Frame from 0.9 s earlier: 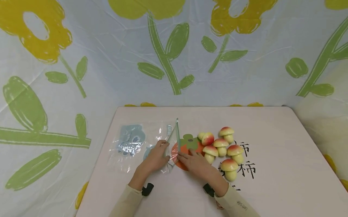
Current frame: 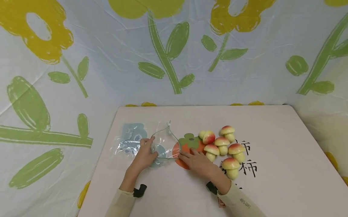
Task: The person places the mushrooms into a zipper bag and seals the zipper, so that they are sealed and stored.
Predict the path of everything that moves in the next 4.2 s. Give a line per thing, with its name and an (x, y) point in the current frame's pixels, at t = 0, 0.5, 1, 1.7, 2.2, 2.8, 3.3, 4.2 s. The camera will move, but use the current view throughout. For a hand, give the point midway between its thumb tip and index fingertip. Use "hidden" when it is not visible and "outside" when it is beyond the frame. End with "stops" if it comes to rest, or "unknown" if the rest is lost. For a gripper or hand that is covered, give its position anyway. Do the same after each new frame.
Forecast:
left hand: (156, 145) (161, 146) (163, 146) stops
right hand: (184, 160) (184, 161) (182, 162) (188, 155) (205, 148) (229, 144) (240, 147) (239, 149)

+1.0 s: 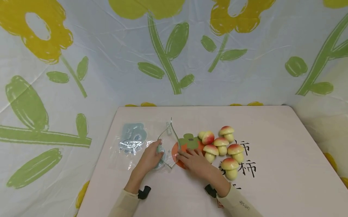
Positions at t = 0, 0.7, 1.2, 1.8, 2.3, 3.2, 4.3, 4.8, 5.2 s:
red-capped toy mushroom: (235, 153) (235, 153) (235, 153) (235, 153) (235, 153) (236, 152) (225, 142) (200, 134) (186, 133)
right hand: (181, 162) (187, 155) (204, 148) (228, 144) (239, 147) (238, 149) (229, 141) (203, 133) (187, 131)

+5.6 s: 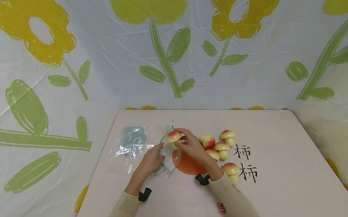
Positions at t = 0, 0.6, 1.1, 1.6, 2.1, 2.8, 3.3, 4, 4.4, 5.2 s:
red-capped toy mushroom: (175, 139) (174, 143) (174, 143) (172, 143) (170, 143) (166, 145) (164, 145) (162, 142) stops
right hand: (176, 137) (174, 141) (174, 140) (174, 141) (174, 141) (174, 144) (174, 145) (172, 148) (178, 145) (208, 145)

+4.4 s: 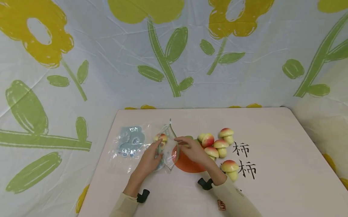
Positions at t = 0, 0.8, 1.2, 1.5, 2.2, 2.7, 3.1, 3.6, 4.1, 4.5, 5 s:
red-capped toy mushroom: (231, 170) (231, 170) (231, 170) (231, 170) (231, 170) (230, 170) (229, 164) (211, 147) (187, 142) (179, 141) (172, 141)
right hand: (177, 144) (207, 142) (227, 146) (235, 152) (232, 163) (232, 164) (233, 158) (216, 143) (191, 137) (182, 136) (174, 136)

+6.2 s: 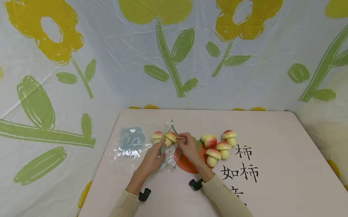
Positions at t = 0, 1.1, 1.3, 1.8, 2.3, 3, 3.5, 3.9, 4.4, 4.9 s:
red-capped toy mushroom: (170, 139) (165, 134) stops
right hand: (179, 139) (175, 139) (178, 138) (191, 137) (210, 136) (235, 133) (237, 131) (234, 135) stops

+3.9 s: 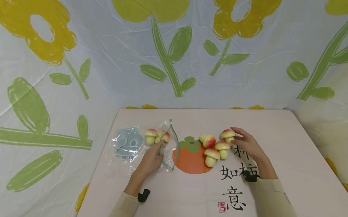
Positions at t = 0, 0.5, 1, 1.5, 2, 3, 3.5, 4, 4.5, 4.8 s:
red-capped toy mushroom: (228, 137) (228, 136) (229, 137) (231, 134) (225, 132) (192, 137) (180, 137) (175, 139) (171, 141) (167, 141)
right hand: (233, 135) (231, 135) (232, 135) (234, 132) (228, 131) (194, 135) (181, 135) (176, 137) stops

